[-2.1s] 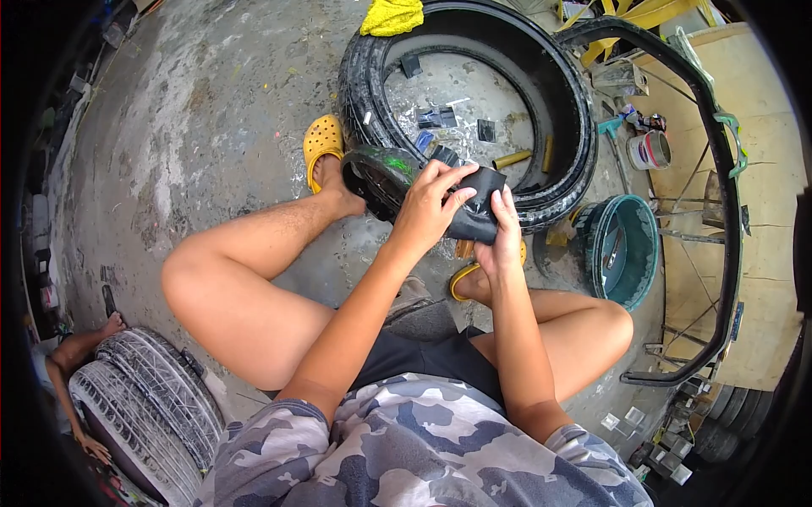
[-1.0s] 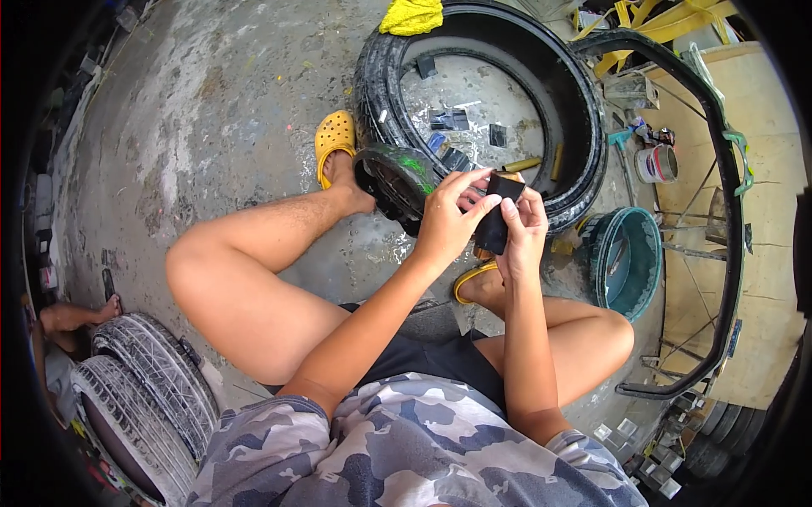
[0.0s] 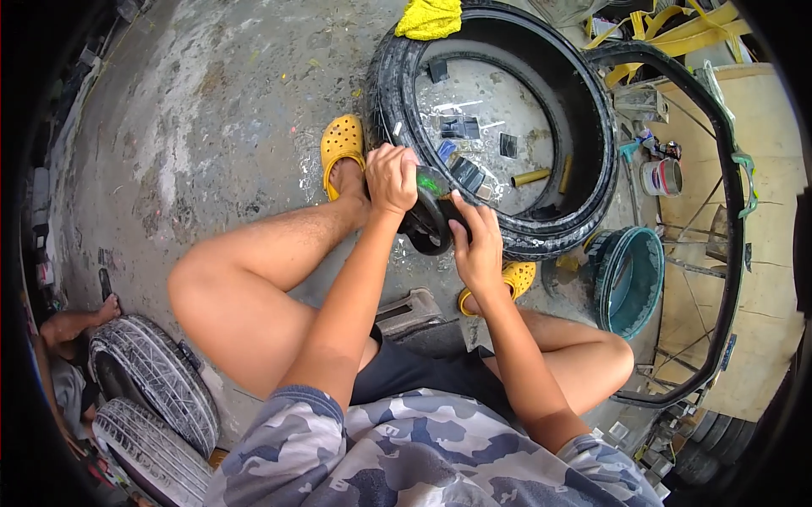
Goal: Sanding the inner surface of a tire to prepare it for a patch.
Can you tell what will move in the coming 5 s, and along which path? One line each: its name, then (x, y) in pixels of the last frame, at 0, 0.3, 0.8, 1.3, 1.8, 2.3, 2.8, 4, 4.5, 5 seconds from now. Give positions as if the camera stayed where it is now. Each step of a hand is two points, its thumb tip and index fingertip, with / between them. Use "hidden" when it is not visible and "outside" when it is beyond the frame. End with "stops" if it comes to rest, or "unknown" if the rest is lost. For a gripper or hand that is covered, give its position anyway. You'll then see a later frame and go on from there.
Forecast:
black sandpaper-wrapped sanding block: (458, 223) (456, 221) (451, 186) (477, 214) (452, 191) (457, 212) (450, 196) (461, 209) (454, 203) (457, 199)
right hand: (455, 216)/(454, 185) (454, 214)/(455, 183) (451, 189)/(450, 160) (466, 207)/(474, 181) (450, 187)/(454, 161) (456, 209)/(457, 180) (450, 187)/(447, 161) (461, 197)/(462, 174) (455, 200)/(455, 171) (455, 191)/(455, 163)

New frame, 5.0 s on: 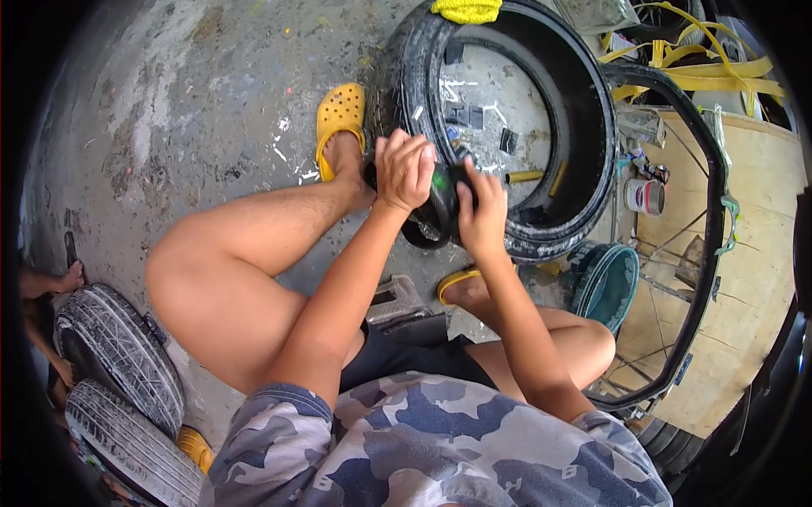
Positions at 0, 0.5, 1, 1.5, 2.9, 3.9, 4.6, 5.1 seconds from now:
black sandpaper-wrapped sanding block: (463, 196) (458, 222) (459, 189) (463, 206) (468, 204) (456, 234) (462, 223) (458, 226)
right hand: (462, 188)/(468, 160) (458, 212)/(465, 183) (458, 188)/(463, 161) (462, 181)/(475, 167) (465, 187)/(470, 170) (458, 208)/(469, 191) (463, 197)/(474, 186) (456, 205)/(465, 190)

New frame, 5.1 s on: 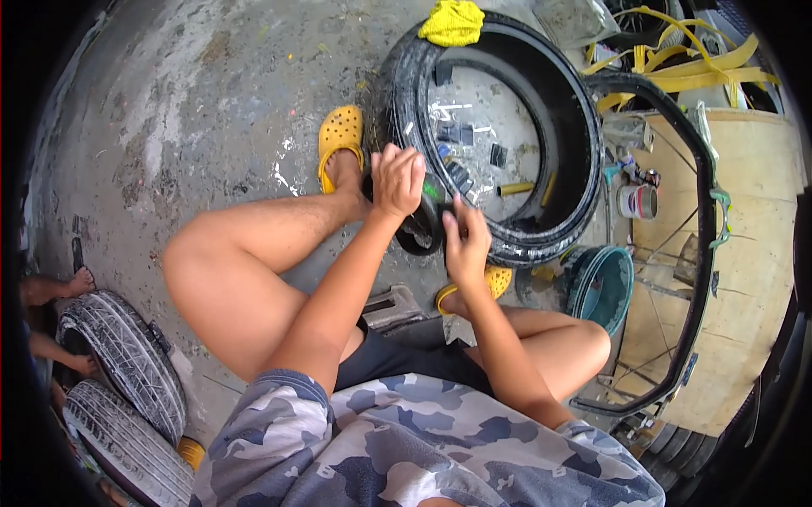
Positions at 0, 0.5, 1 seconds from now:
black sandpaper-wrapped sanding block: (452, 231) (459, 201) (480, 209)
right hand: (449, 211)/(457, 197) (453, 185)/(460, 173) (478, 184)/(484, 176)

